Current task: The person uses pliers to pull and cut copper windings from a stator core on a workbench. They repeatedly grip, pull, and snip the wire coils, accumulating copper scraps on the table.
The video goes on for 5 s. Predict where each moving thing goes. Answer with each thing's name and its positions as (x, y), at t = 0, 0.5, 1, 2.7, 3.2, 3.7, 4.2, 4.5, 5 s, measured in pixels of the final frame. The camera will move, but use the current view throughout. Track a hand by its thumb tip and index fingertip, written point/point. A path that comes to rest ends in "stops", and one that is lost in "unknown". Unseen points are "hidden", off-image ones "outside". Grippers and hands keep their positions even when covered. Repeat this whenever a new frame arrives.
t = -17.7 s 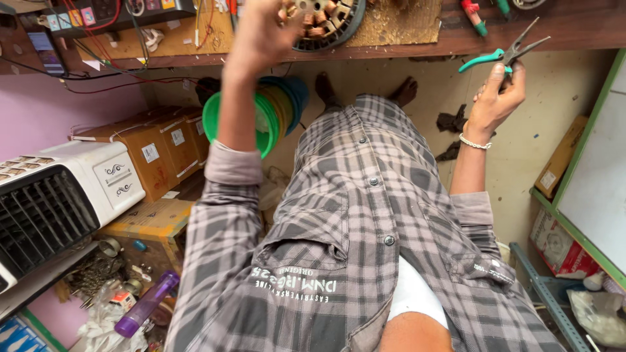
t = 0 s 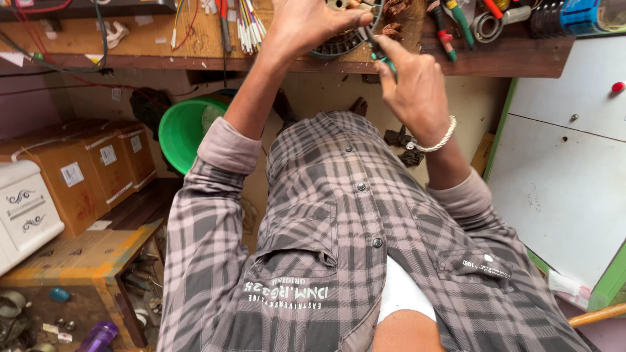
teal-handled long-nose pliers: (379, 52) (374, 63) (383, 64) (411, 35) (403, 62) (385, 51) (382, 59) stops
round stator core with copper windings: (340, 14) (338, 15) (345, 11) hidden hidden (349, 7) (347, 9) (351, 5) (353, 1)
left hand: (362, 20)/(344, 5) (336, 42)/(325, 6) (341, 45)/(325, 0) unknown
right hand: (379, 66)/(377, 38) (372, 76)/(380, 45) (372, 81)/(354, 80) (411, 33)/(410, 47) (406, 82)/(414, 51) (385, 64)/(389, 35) (376, 68)/(388, 36) (375, 73)/(375, 57) (381, 91)/(375, 58)

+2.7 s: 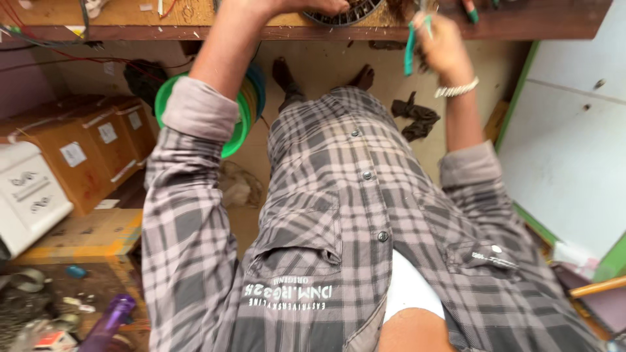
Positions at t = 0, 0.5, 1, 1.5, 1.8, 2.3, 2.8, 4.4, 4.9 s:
teal-handled long-nose pliers: (419, 22) (408, 52) (389, 41) (386, 49) (385, 51) (385, 51) (389, 57) (387, 47) (368, 47)
right hand: (419, 20)/(417, 35) (411, 73)/(421, 40) (389, 54)/(393, 23) (380, 59)/(393, 24) (379, 63)/(379, 46) (386, 83)/(379, 47) (376, 72)/(377, 69) (391, 68)/(394, 33) (366, 58)/(371, 23)

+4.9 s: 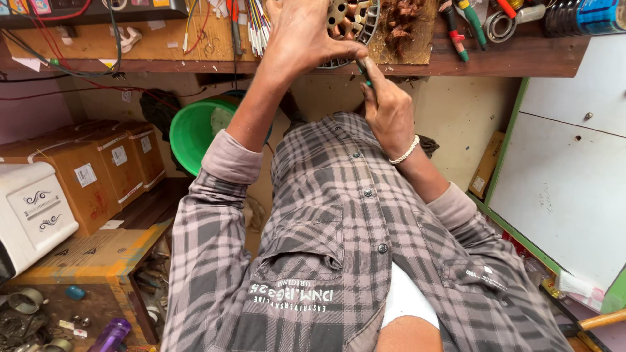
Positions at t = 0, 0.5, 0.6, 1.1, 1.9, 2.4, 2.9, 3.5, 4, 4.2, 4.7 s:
teal-handled long-nose pliers: (364, 72) (375, 68) (379, 70) (389, 80) (398, 72) (384, 81) (386, 77) (380, 71) (380, 72) (375, 73) (383, 68)
round stator core with copper windings: hidden hidden (344, 8) (347, 7) (342, 19) (339, 27) (345, 26) (341, 25) (344, 23) stops
right hand: (363, 82)/(366, 50) (361, 88)/(365, 73) (369, 89)/(357, 85) (377, 90)/(382, 77) (402, 95)/(410, 68) (387, 100)/(387, 71) (387, 91)/(388, 61) (375, 84)/(388, 58) (375, 100)/(359, 92) (380, 85)/(380, 65) (385, 91)/(364, 80)

